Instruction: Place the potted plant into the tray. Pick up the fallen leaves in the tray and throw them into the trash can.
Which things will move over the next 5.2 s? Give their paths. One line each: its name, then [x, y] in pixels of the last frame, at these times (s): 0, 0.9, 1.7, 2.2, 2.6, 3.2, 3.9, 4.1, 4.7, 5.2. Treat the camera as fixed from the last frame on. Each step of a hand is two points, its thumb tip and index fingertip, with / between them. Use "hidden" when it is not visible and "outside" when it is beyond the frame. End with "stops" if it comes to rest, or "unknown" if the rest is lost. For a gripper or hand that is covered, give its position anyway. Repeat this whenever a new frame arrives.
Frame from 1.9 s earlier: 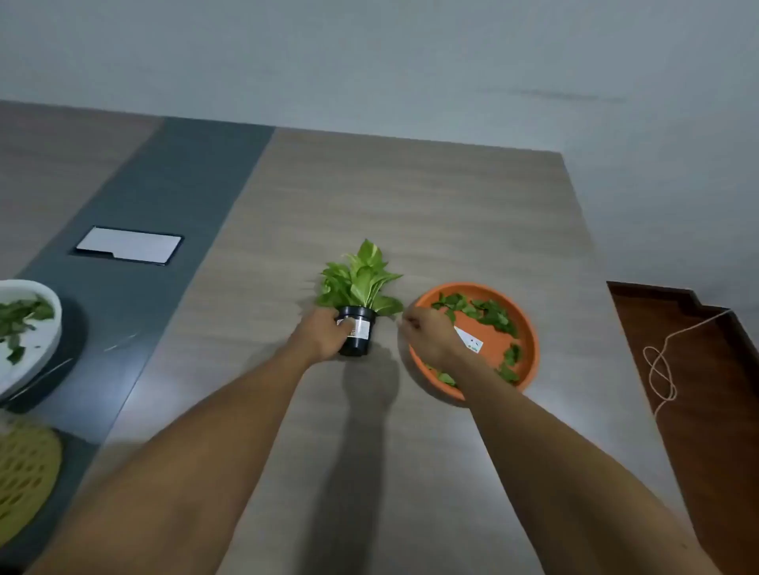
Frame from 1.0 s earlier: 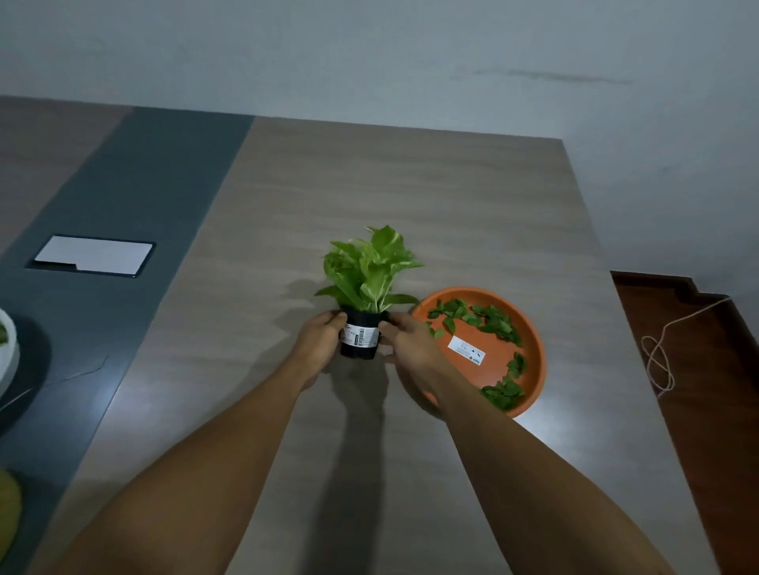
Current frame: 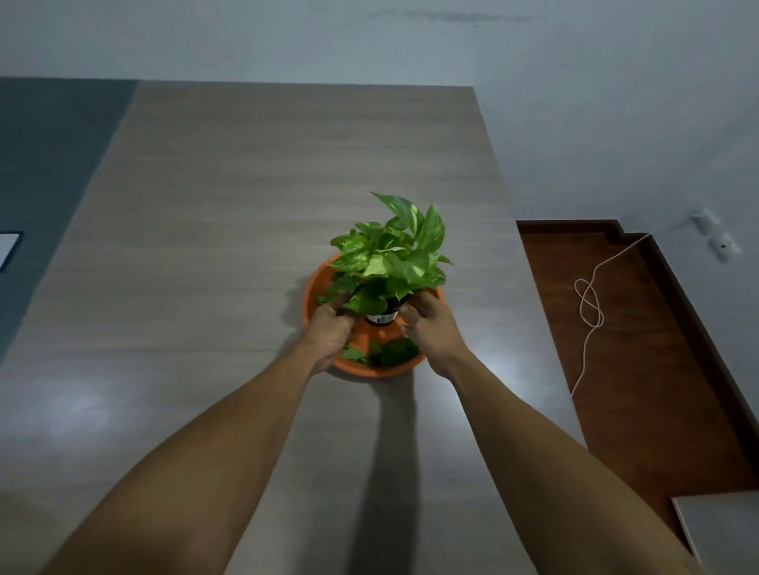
bunch of fallen green leaves: [355, 353] [355, 353] [364, 356] [365, 349] [360, 343] [375, 346] [567, 422] [626, 464] [611, 505] [530, 473]
bunch of fallen green leaves: [397, 351] [397, 351] [390, 351] [383, 349] [387, 342] [423, 358] [636, 446] [693, 485] [636, 498] [541, 470]
left hand: [362, 322]/[368, 300] [338, 351]/[335, 345] [361, 356]/[344, 330] [358, 355]/[357, 343] [354, 349]/[366, 346] [365, 357]/[367, 352] [586, 444]/[585, 437] [653, 491]/[652, 480] [626, 527]/[630, 521] [536, 480]/[533, 466]
right hand: [401, 305]/[399, 291] [421, 348]/[419, 335] [382, 354]/[408, 327] [377, 354]/[384, 346] [406, 346]/[392, 344] [426, 358]/[425, 353] [640, 450]/[639, 448] [703, 491]/[704, 493] [649, 508]/[655, 514] [563, 479]/[552, 461]

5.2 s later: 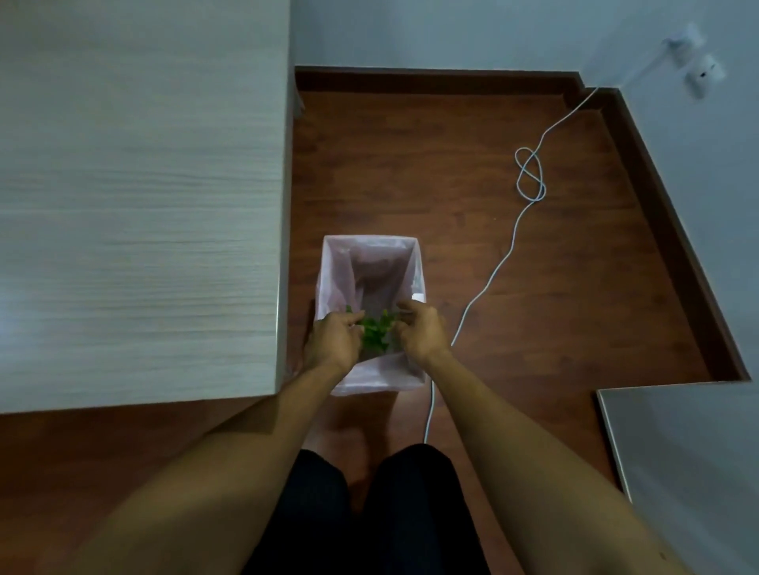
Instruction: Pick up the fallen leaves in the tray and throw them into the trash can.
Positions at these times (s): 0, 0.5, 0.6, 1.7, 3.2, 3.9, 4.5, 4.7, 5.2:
bunch of fallen green leaves: [385, 326] [367, 336] stops
left hand: [360, 329]/[364, 315] [356, 327]/[355, 313] [358, 322]/[359, 307] outside outside outside outside outside outside
right hand: [404, 329]/[396, 310] [404, 324]/[398, 319] [410, 320]/[405, 319] outside outside outside outside outside outside

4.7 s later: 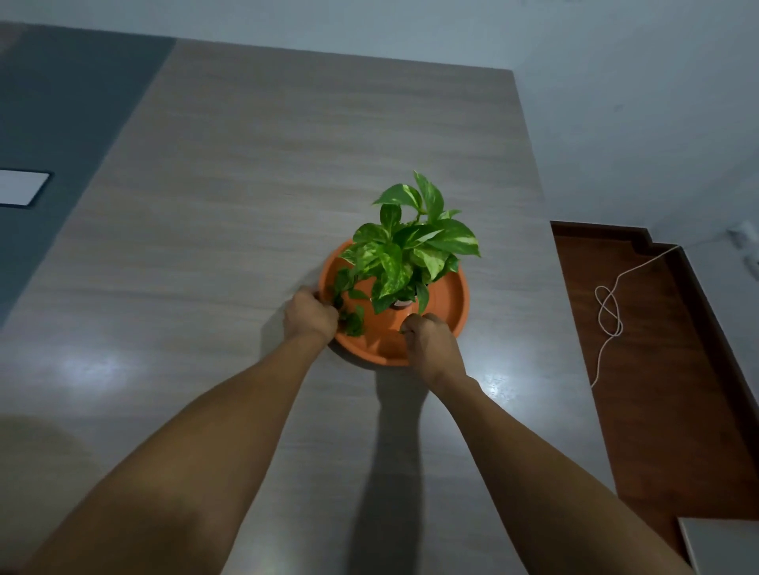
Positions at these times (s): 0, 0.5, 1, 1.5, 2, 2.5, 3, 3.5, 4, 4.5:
bunch of fallen green leaves: [349, 308] [349, 308] [355, 336] [370, 332] [361, 336] [415, 368] [657, 472] [703, 520] [560, 482] [559, 491]
bunch of fallen green leaves: [355, 324] [355, 324] [393, 351] [396, 343] [405, 337] [469, 372] [691, 475] [716, 510] [570, 479] [557, 491]
left hand: [328, 306]/[324, 299] [377, 357]/[376, 350] [355, 339]/[338, 317] [378, 347]/[369, 314] [350, 334]/[356, 326] [405, 364]/[407, 353] [620, 455]/[619, 442] [665, 512]/[664, 501] [540, 475]/[539, 463] [536, 471]/[533, 452]
right hand: [417, 336]/[406, 332] [415, 343]/[406, 339] [384, 354]/[392, 336] [396, 351]/[387, 350] [415, 342]/[403, 335] [469, 371]/[459, 363] [653, 456]/[644, 448] [689, 503]/[678, 495] [572, 475]/[562, 472] [574, 476]/[567, 472]

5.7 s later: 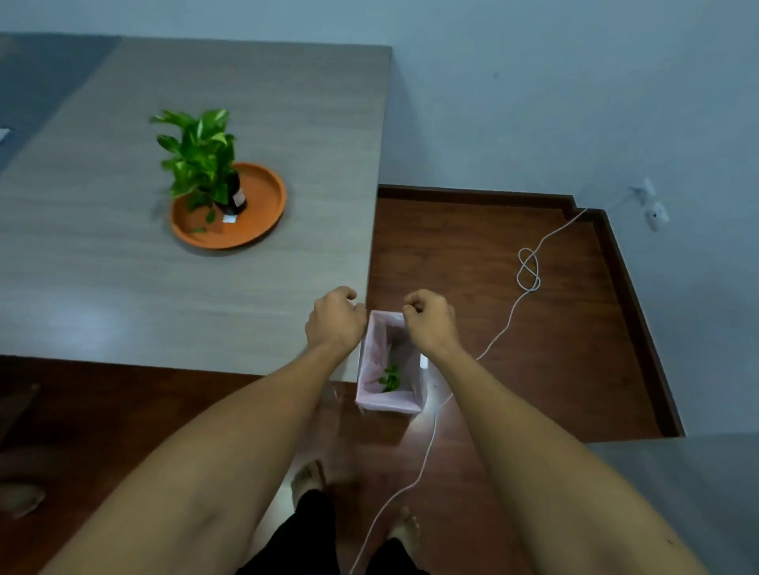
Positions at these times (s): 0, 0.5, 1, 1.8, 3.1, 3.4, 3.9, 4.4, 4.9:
round orange tray: [229, 206] [229, 206] [233, 208] [238, 217] [229, 222] stops
bunch of fallen green leaves: [198, 203] [198, 203] [198, 203] [198, 203] [216, 249] stops
bunch of fallen green leaves: [210, 217] [210, 217] [210, 217] [210, 217] [231, 242] [219, 246] [220, 246] [213, 244] [224, 243]
left hand: [359, 305]/[355, 294] [206, 240]/[210, 233] [161, 221]/[160, 219] [163, 211]/[158, 204] [197, 245]/[198, 242] [193, 241]/[197, 239] [191, 240]/[188, 241] [192, 244]/[194, 237] [184, 236]/[191, 240]
right hand: [409, 310]/[401, 305] [281, 239]/[281, 236] [217, 233]/[244, 218] [256, 228]/[270, 217] [229, 237]/[230, 234] [215, 248]/[217, 232] [218, 244]/[214, 241] [197, 242]/[202, 242] [232, 238]/[225, 236]

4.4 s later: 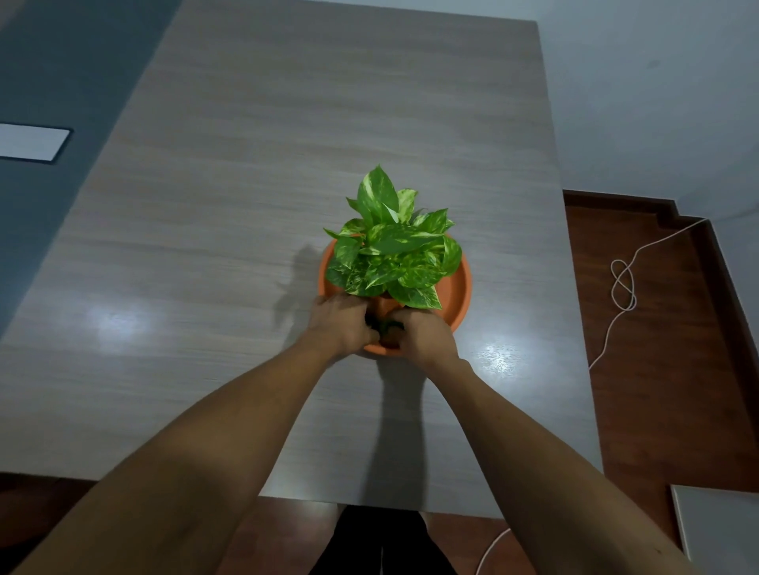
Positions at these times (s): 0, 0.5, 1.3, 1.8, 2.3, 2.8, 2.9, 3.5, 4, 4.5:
bunch of fallen green leaves: [375, 325] [380, 322] [380, 320] [368, 314] [385, 329] [527, 382] [570, 396] [674, 484] [540, 438] [548, 446]
bunch of fallen green leaves: [394, 327] [402, 322] [403, 318] [410, 313] [447, 323] [582, 395] [624, 410] [719, 494] [559, 437] [551, 448]
left hand: [381, 336]/[371, 318] [366, 323]/[370, 324] [372, 320]/[371, 324] [360, 311]/[376, 281] [373, 325]/[388, 320] [515, 379]/[530, 378] [556, 392]/[573, 395] [667, 483]/[668, 472] [533, 435]/[533, 430] [545, 445]/[540, 431]
right hand: [387, 334]/[382, 326] [423, 322]/[407, 316] [413, 323]/[397, 310] [419, 318]/[410, 310] [448, 331]/[438, 323] [575, 393]/[563, 388] [614, 405]/[602, 399] [702, 488]/[709, 501] [566, 445]/[553, 435] [572, 449]/[570, 450]

